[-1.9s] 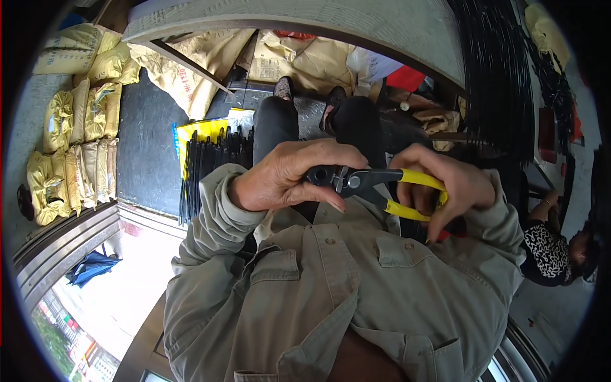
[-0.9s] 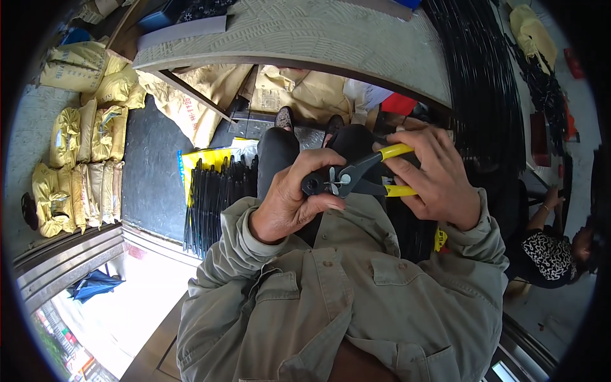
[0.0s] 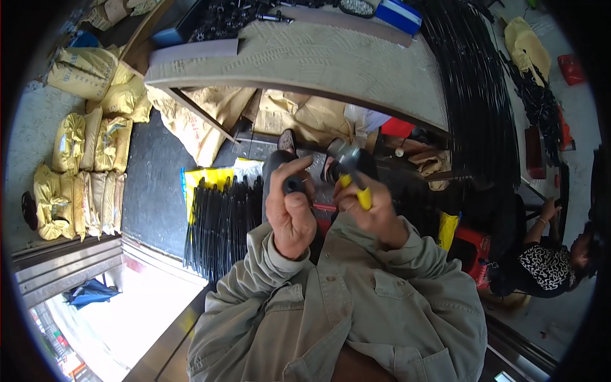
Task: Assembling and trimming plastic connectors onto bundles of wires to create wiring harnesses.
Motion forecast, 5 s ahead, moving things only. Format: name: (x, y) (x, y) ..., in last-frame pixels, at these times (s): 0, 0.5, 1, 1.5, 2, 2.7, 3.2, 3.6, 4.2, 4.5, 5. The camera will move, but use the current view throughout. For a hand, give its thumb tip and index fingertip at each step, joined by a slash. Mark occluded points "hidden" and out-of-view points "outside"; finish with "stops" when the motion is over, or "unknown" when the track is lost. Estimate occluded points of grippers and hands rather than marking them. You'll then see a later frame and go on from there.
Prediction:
yellow-handled cutting pliers: (351, 174) outside outside (368, 21) (390, 138) (368, 145) (361, 151) (358, 145) (376, 179) (370, 184) (373, 184)
assembled rod bundle with black connector: (294, 185) (270, 175) (255, 160) (261, 169) (318, 195) (321, 200) (317, 199) (304, 196) (284, 184) (307, 189) (310, 197)
left hand: (296, 200)/(303, 165) (260, 182)/(284, 163) (244, 163)/(272, 151) (242, 175)/(282, 159) (300, 208)/(332, 179) (312, 210)/(327, 186) (305, 207)/(325, 188) (289, 206)/(315, 180) (267, 192)/(304, 175) (304, 202)/(321, 173) (308, 207)/(325, 166)
right hand: (342, 198)/(342, 193) (358, 11)/(364, 8) (358, 6)/(362, 1) (347, 42)/(343, 47) (337, 192)/(342, 184) (344, 200)/(353, 190) (337, 205)/(343, 194) (327, 199)/(331, 189) (386, 176)/(382, 168) (392, 173)/(389, 166) (411, 169)/(407, 159)

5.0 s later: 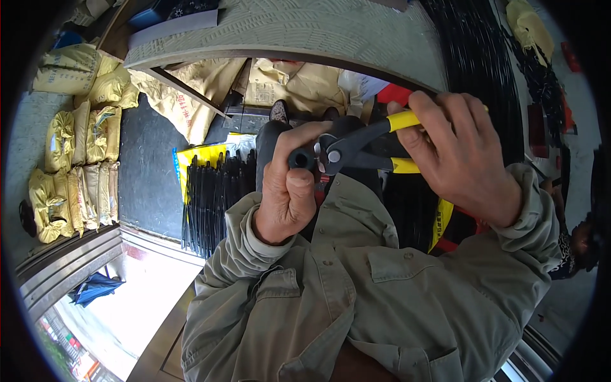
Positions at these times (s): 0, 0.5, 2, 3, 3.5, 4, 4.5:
yellow-handled cutting pliers: (374, 148) (367, 179) (394, 33) stops
assembled rod bundle with black connector: (302, 160) (280, 172) hidden hidden hidden hidden hidden
bunch of thin black rods: hidden hidden (461, 42) hidden hidden hidden outside
left hand: (298, 172)/(319, 127) (264, 186)/(308, 150) (286, 136)/(279, 108) (455, 121)/(467, 77) (404, 144)/(418, 121) unknown
right hand: (417, 132)/(413, 120) (393, 195)/(376, 182) (444, 33)/(458, 37) unknown

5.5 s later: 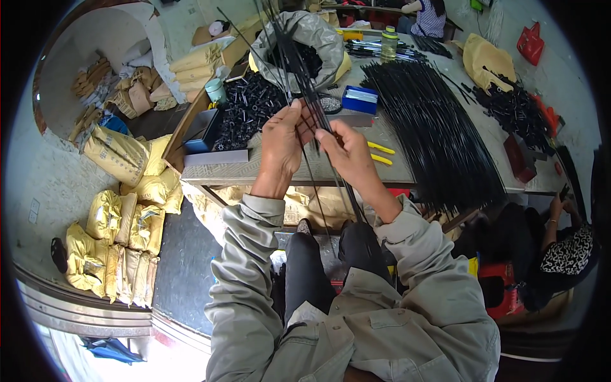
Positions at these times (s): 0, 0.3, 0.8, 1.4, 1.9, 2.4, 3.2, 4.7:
bunch of thin black rods: (318, 119) (315, 122) (312, 123) (299, 141) (268, 144) (281, 141) (293, 127) (309, 137)
single thin black rod: hidden hidden hidden hidden hidden (361, 112) (306, 112) hidden
left hand: (294, 101)/(309, 102) (293, 100)/(310, 102) (280, 99)/(296, 100) (283, 103)/(305, 110) (258, 104)/(272, 110) (287, 117)/(292, 120) (291, 114)/(304, 105) (307, 129)/(310, 124)
right hand: (320, 135)/(325, 141) (319, 141)/(328, 140) (319, 135)/(325, 138) (304, 158)/(306, 164) (393, 120)/(402, 120) (334, 69)/(342, 69) (308, 132)/(319, 133) (312, 163)/(305, 167)

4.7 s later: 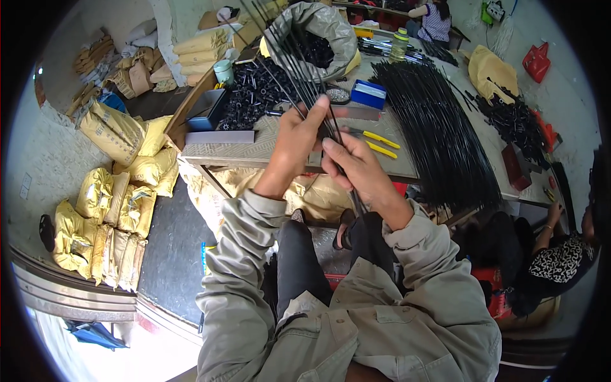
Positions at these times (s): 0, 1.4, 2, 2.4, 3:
bunch of thin black rods: (327, 119) (310, 156) (324, 155) (331, 149) (333, 149)
left hand: (325, 111)/(326, 108) (301, 166)/(310, 128) (332, 179)/(338, 145) (328, 178)/(334, 137) (331, 177)/(321, 130)
right hand: (328, 144)/(319, 148) (314, 202)/(308, 202) (330, 197)/(332, 192) (347, 114)/(335, 104) (340, 113)/(329, 112)

